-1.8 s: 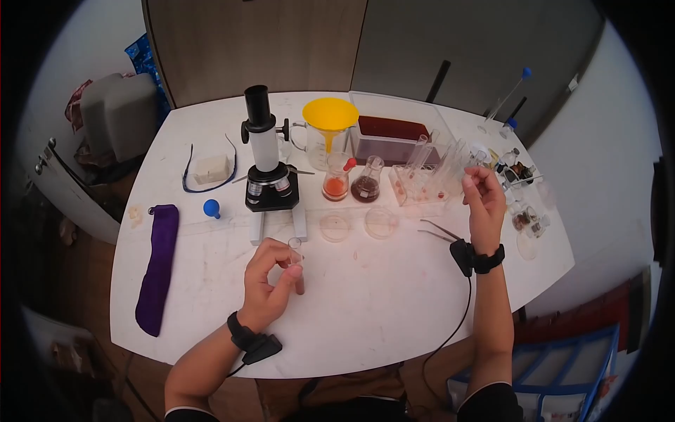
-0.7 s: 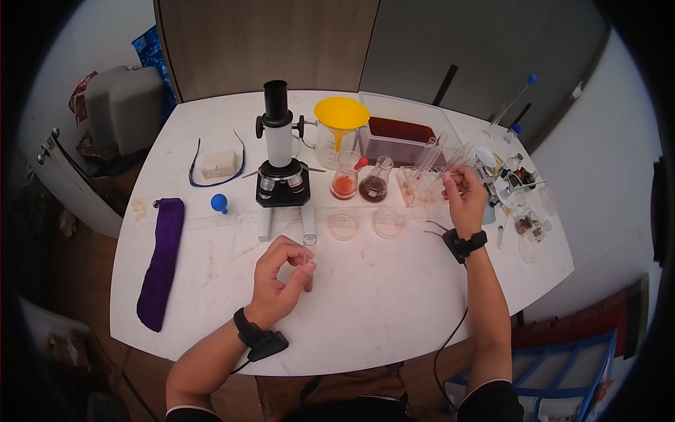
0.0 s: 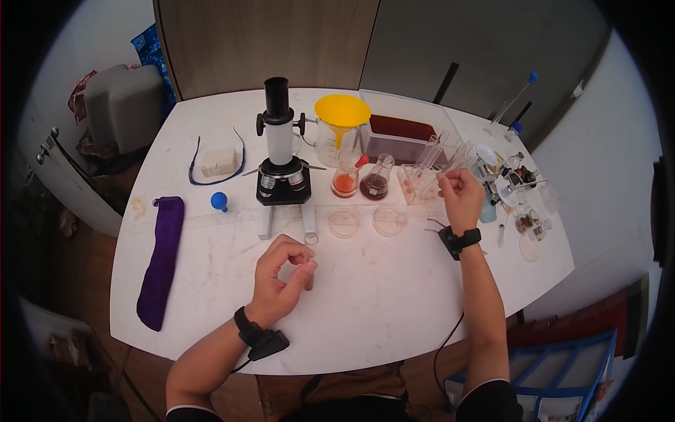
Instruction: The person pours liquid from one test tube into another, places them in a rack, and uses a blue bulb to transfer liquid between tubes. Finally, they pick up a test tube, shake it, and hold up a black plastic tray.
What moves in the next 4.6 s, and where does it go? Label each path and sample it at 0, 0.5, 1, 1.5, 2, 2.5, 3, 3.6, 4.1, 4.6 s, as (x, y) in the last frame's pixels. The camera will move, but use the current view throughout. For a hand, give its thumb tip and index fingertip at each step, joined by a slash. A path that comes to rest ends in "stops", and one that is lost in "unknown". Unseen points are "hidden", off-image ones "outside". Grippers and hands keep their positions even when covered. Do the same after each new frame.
right hand: (440, 174)/(445, 179) (435, 175)/(442, 182) (434, 173)/(444, 182) (432, 177)/(445, 186) (435, 179)/(450, 191) (492, 152)/(495, 173) (498, 134)/(500, 139) (443, 135)/(449, 129) (441, 146)/(447, 141) (440, 142)/(448, 140)

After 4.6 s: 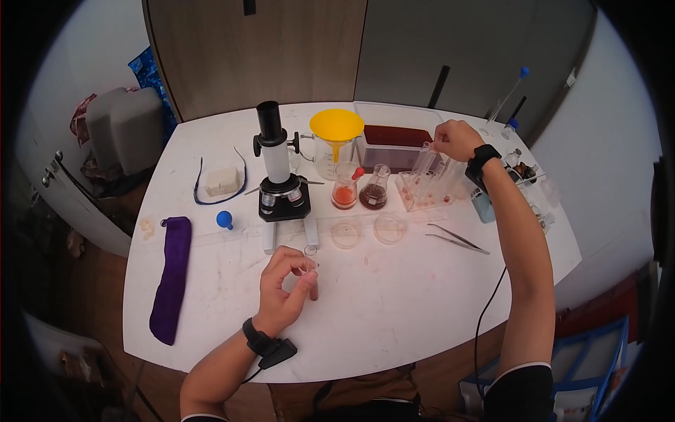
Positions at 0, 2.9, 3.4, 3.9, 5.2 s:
clear glass test tube: (431, 175) (431, 173) (435, 165) (451, 158) (368, 246)
right hand: (434, 148)/(442, 145) (427, 166)/(434, 164) (432, 154)/(440, 154) (462, 136)/(463, 140) (355, 263)/(347, 245)

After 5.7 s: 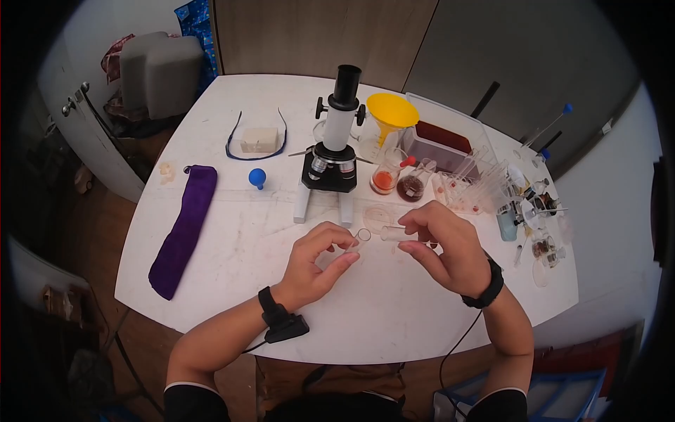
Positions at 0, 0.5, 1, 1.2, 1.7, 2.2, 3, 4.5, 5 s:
clear glass test tube: (411, 234) (407, 232) (406, 232) (405, 232) (405, 233) (403, 231) (399, 228) hidden hidden
right hand: (403, 249)/(405, 225) (399, 244)/(405, 225) (396, 246)/(400, 226) (396, 246)/(400, 226) (397, 245)/(400, 225) (398, 242)/(402, 225) (408, 234)/(403, 229) (401, 240)/(395, 230) (400, 242)/(395, 232)

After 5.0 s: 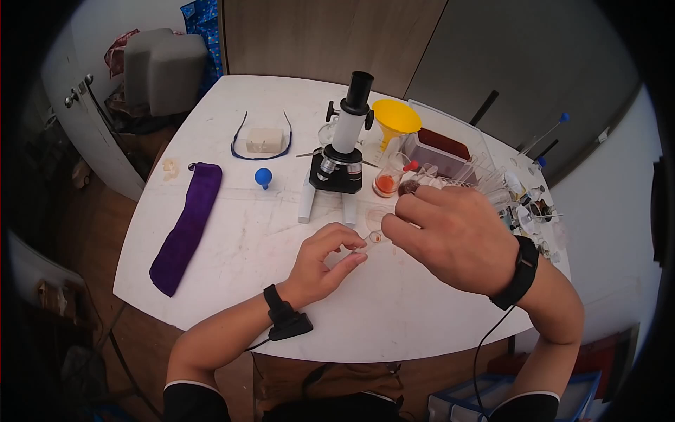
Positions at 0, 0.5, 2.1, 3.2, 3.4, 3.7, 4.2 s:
clear glass test tube: hidden hidden hidden hidden hidden (397, 222) (420, 212)
right hand: (408, 239)/(404, 229) (410, 238)/(405, 228) (408, 232)/(402, 226) (402, 241)/(399, 230) (401, 241)/(398, 230) (406, 236)/(406, 226) (423, 217)/(426, 205)

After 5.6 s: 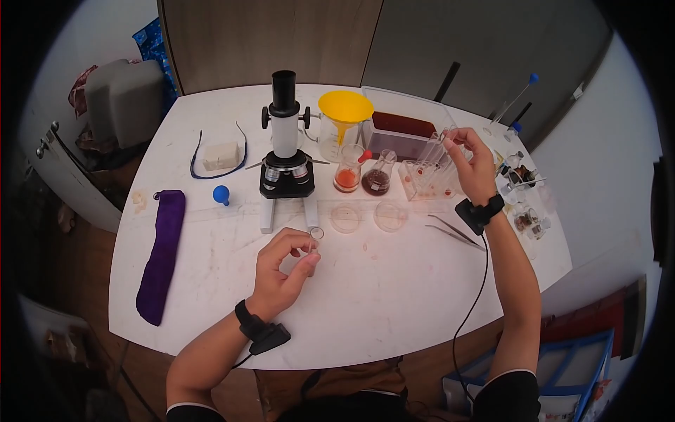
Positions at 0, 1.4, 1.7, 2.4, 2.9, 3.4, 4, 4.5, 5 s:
right hand: (447, 143)/(449, 139) (439, 166)/(446, 159) (442, 167)/(450, 161) (440, 166)/(447, 155) (479, 160)/(488, 141) (426, 204)/(432, 208) (421, 197)/(427, 201) (401, 216)/(405, 217) (318, 265)/(314, 249)

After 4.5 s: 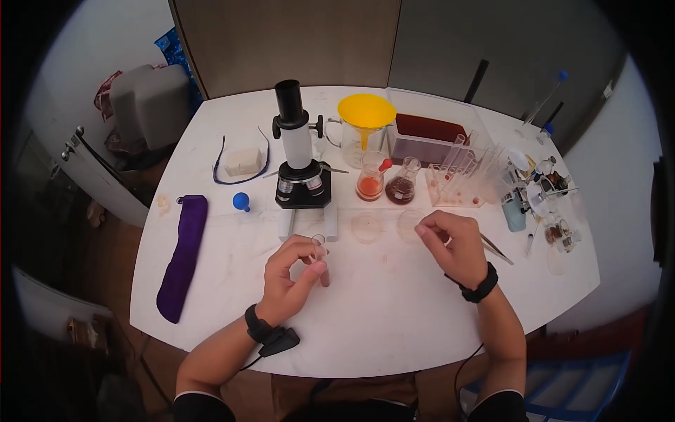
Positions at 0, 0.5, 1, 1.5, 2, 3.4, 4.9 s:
glass test tube with reddish liquid: (322, 261) (321, 259) (326, 265) (431, 235) (475, 214) (466, 227) (493, 223)
left hand: (321, 265)/(322, 257) (319, 264)/(325, 253) (321, 267)/(328, 252) (295, 239)/(288, 263) (290, 232)/(277, 265) (282, 241)/(287, 239) (286, 238)/(288, 239)
right hand: (420, 230)/(424, 231) (329, 279)/(327, 262) (328, 280)/(328, 271) (424, 247)/(423, 241) (471, 222)/(469, 217) (477, 223)/(460, 215) (505, 217)/(480, 247)

